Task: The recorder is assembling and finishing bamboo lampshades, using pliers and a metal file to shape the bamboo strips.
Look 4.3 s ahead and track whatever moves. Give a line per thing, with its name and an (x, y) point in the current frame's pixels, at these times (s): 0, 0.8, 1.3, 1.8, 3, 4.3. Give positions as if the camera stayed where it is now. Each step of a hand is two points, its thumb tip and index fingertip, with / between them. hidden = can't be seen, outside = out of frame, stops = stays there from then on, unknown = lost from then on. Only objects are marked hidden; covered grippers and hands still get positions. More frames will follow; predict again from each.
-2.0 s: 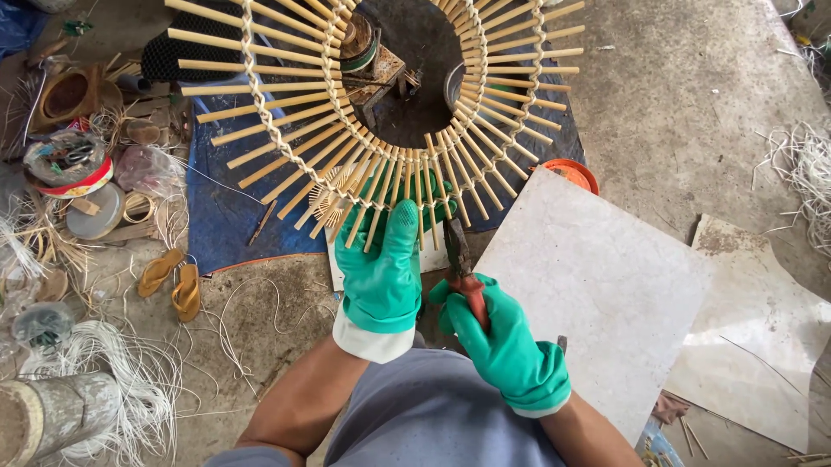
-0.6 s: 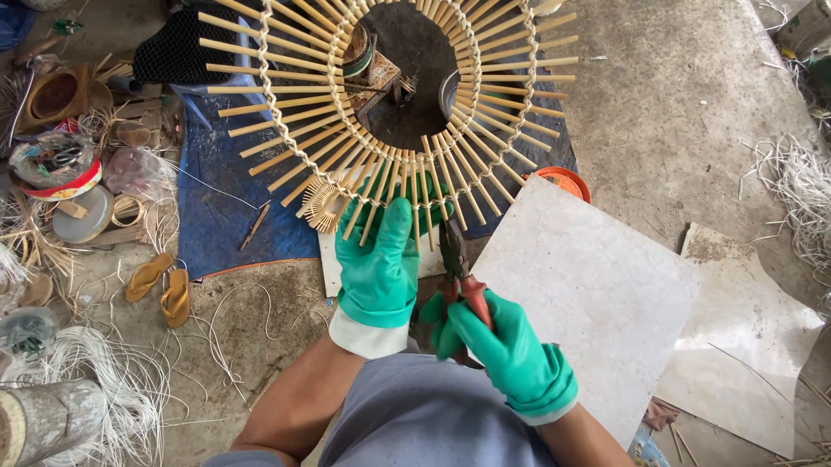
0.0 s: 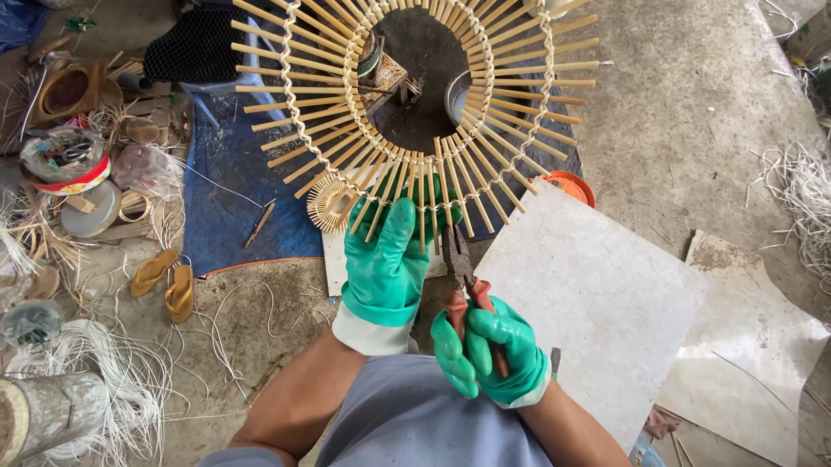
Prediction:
large woven bamboo spoke ring: (413, 80) (420, 65) (417, 62) (415, 57) (433, 49) (362, 51)
red-handled pliers: (466, 289) (460, 278) (454, 277) (457, 270) (476, 273) (437, 255)
left hand: (408, 214)/(403, 193) (406, 204)/(397, 185) (401, 195)/(399, 177) (405, 197)/(399, 177) (412, 186)/(410, 162) (371, 180)/(361, 158)
right hand: (484, 314)/(477, 355) (464, 314)/(455, 348) (457, 309)/(445, 343) (445, 299)/(435, 294) (491, 303)/(480, 342) (427, 282)/(431, 270)

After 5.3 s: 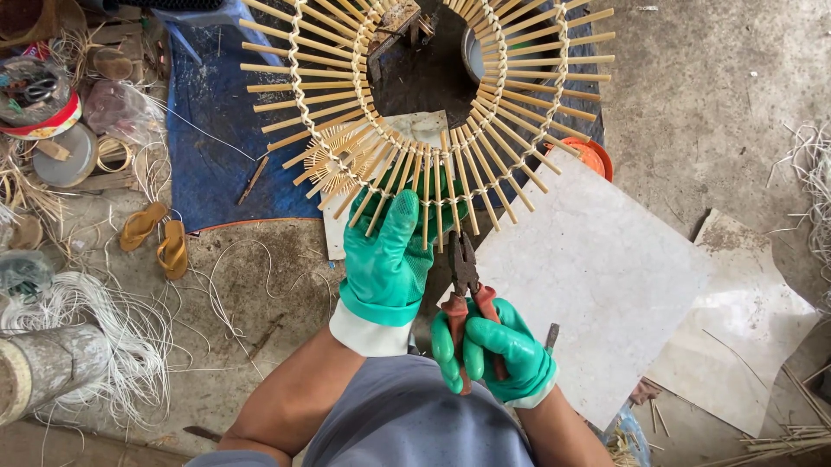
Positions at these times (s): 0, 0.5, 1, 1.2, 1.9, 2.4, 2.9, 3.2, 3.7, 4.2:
large woven bamboo spoke ring: (423, 67) (417, 54) (418, 67) (424, 70) (436, 70) (447, 67) (445, 61) (445, 68) (451, 69) (447, 63)
red-handled pliers: (469, 293) (466, 277) (462, 288) (466, 287) (470, 299) (475, 294) (473, 282) (472, 292) (475, 281) (474, 286)
left hand: (408, 205)/(408, 178) (408, 198)/(399, 171) (406, 197)/(404, 175) (411, 204)/(404, 176) (414, 201)/(419, 173) (420, 196)/(420, 173) stops
right hand: (477, 327)/(479, 370) (456, 310)/(456, 299) (460, 327)/(447, 353) (456, 319)/(446, 310) (478, 331)/(471, 370) (497, 326)/(477, 360) (469, 315)/(456, 321) (480, 325)/(466, 353) (466, 313)/(455, 308) (464, 317)/(451, 312)

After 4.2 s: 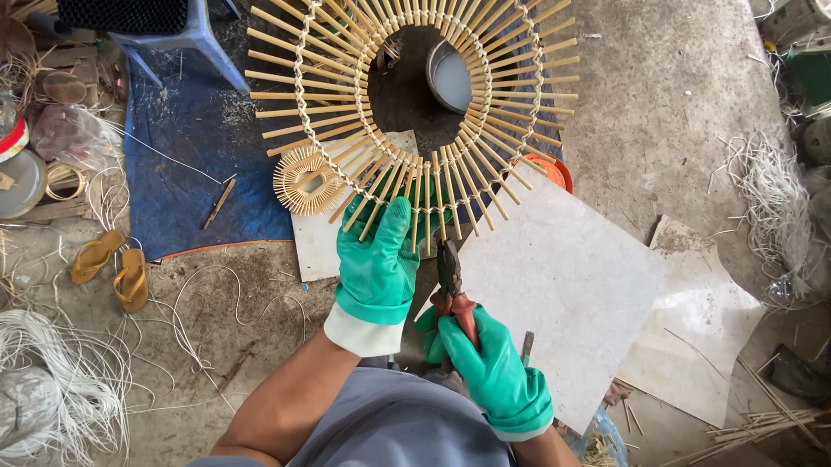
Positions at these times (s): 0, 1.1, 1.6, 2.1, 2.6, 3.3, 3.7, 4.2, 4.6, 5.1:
large woven bamboo spoke ring: (418, 88) (424, 110) (426, 103) (441, 105) (434, 87) (441, 94) (456, 122) (478, 202) (555, 262) (616, 245)
red-handled pliers: (453, 297) (451, 310) (450, 306) (461, 318) (455, 297) (460, 304) (485, 322) (519, 376) (580, 455) (604, 450)
left hand: (399, 210)/(395, 188) (402, 219)/(402, 199) (402, 216)/(397, 195) (408, 208)/(416, 188) (412, 205)/(411, 184) (421, 206)/(416, 183) (438, 242)/(431, 220) (473, 324)/(450, 293) (527, 377)/(508, 339) (568, 378)/(552, 334)
right hand: (445, 328)/(432, 325) (455, 344)/(447, 381) (441, 338)/(433, 331) (479, 344)/(465, 381) (443, 324)/(432, 317) (455, 338)/(439, 354) (477, 354)/(474, 330) (518, 408)/(519, 396) outside outside

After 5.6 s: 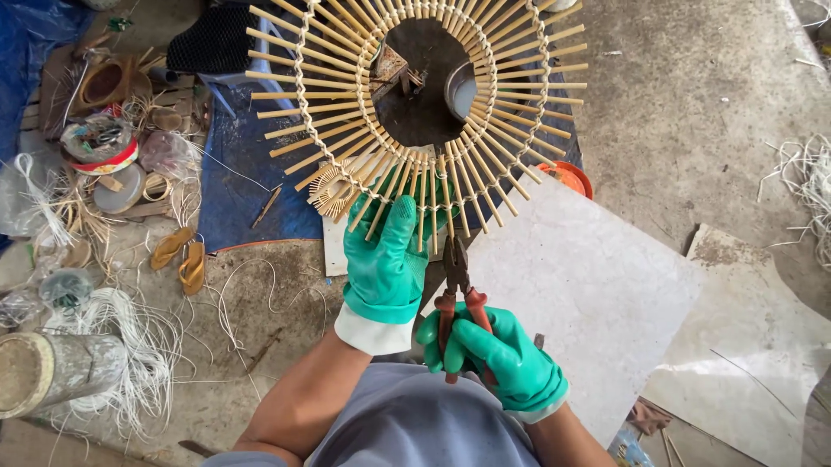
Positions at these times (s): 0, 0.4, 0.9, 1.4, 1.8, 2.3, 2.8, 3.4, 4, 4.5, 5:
large woven bamboo spoke ring: (422, 83) (382, 76) (426, 121) (446, 128) (440, 141) (463, 157) (442, 197) (369, 213) (247, 230) (132, 230) (90, 193)
red-handled pliers: (460, 296) (489, 305) (520, 357) (509, 324) (509, 362) (529, 387) (525, 402) (514, 378) (516, 336) stops
left hand: (405, 209)/(403, 186) (377, 193)/(363, 168) (398, 212)/(393, 188) (407, 221)/(399, 195) (402, 223)/(398, 197) (423, 233)/(420, 210) (406, 242)/(406, 229) (356, 266)/(351, 244) (229, 275)/(222, 258) (112, 268)/(108, 259) (82, 231)/(79, 225)
right hand: (466, 330)/(444, 352) (484, 334)/(469, 334) (518, 362)/(529, 376) (505, 338)/(507, 356) (508, 369)/(520, 386) (521, 398)/(525, 418) (518, 406)/(519, 421) (518, 381)/(515, 387) (490, 376)/(498, 384) (426, 345)/(429, 359) (409, 267)/(415, 278)

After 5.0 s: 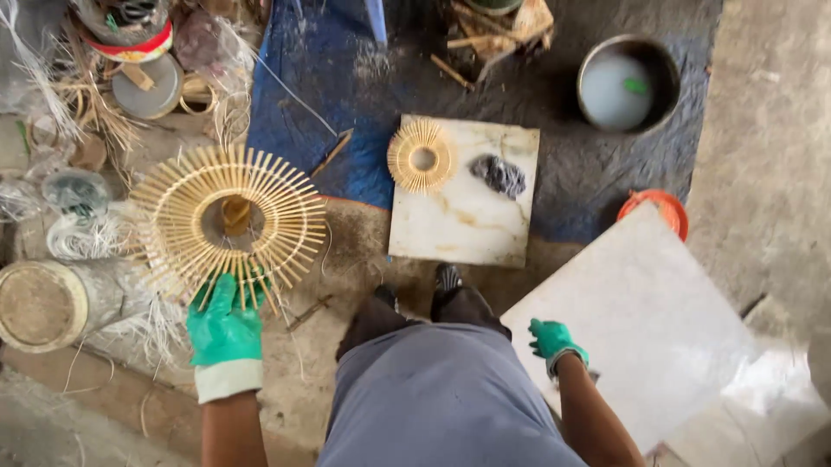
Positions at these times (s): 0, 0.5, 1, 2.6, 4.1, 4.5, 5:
large woven bamboo spoke ring: (234, 223) (195, 77) outside outside outside outside outside
long dark metal file: hidden (491, 45) (491, 45) hidden hidden (479, 14) outside
left hand: (230, 282)/(222, 270) (193, 135)/(180, 120) outside outside outside outside outside
right hand: (534, 323)/(532, 331) (526, 228)/(523, 239) (467, 76)/(477, 106) outside (453, 46)/(450, 53) (459, 11)/(461, 13) outside

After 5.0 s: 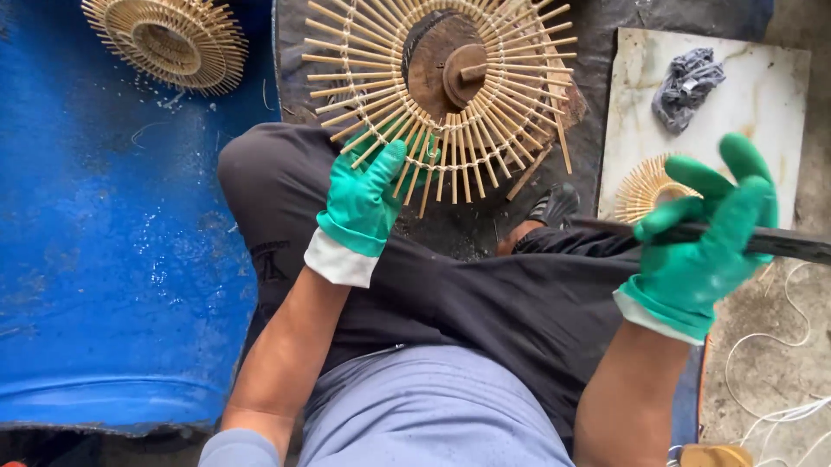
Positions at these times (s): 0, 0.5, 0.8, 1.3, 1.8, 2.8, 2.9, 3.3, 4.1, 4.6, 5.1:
large woven bamboo spoke ring: (444, 67) (500, 132) (553, 97) (565, 99) (553, 99) (543, 102) (553, 96) (527, 105) (535, 99) (527, 102) (525, 86)
long dark metal file: (727, 237) (653, 180) (663, 193) (683, 198) (676, 197) (679, 200) (675, 201) (667, 198) (658, 211) (650, 208) (638, 195)
left hand: (396, 152)/(396, 126) (423, 180)/(434, 154) (403, 163)/(425, 150) (433, 201)/(433, 194) (423, 194)/(421, 186) (423, 192)/(417, 159) (434, 198)/(431, 161) (442, 171)/(424, 137) (426, 154)/(428, 135) (402, 161)/(406, 165) (431, 153)/(441, 128)
right hand: (747, 193)/(717, 154) (609, 188)/(583, 191) (612, 187)/(592, 183) (631, 188)/(617, 182) (620, 185)/(607, 174) (613, 188)/(607, 176) (612, 189)/(607, 177) (594, 191)/(579, 180) (585, 199)/(579, 190) (587, 189)/(572, 179) (571, 183)/(561, 178)

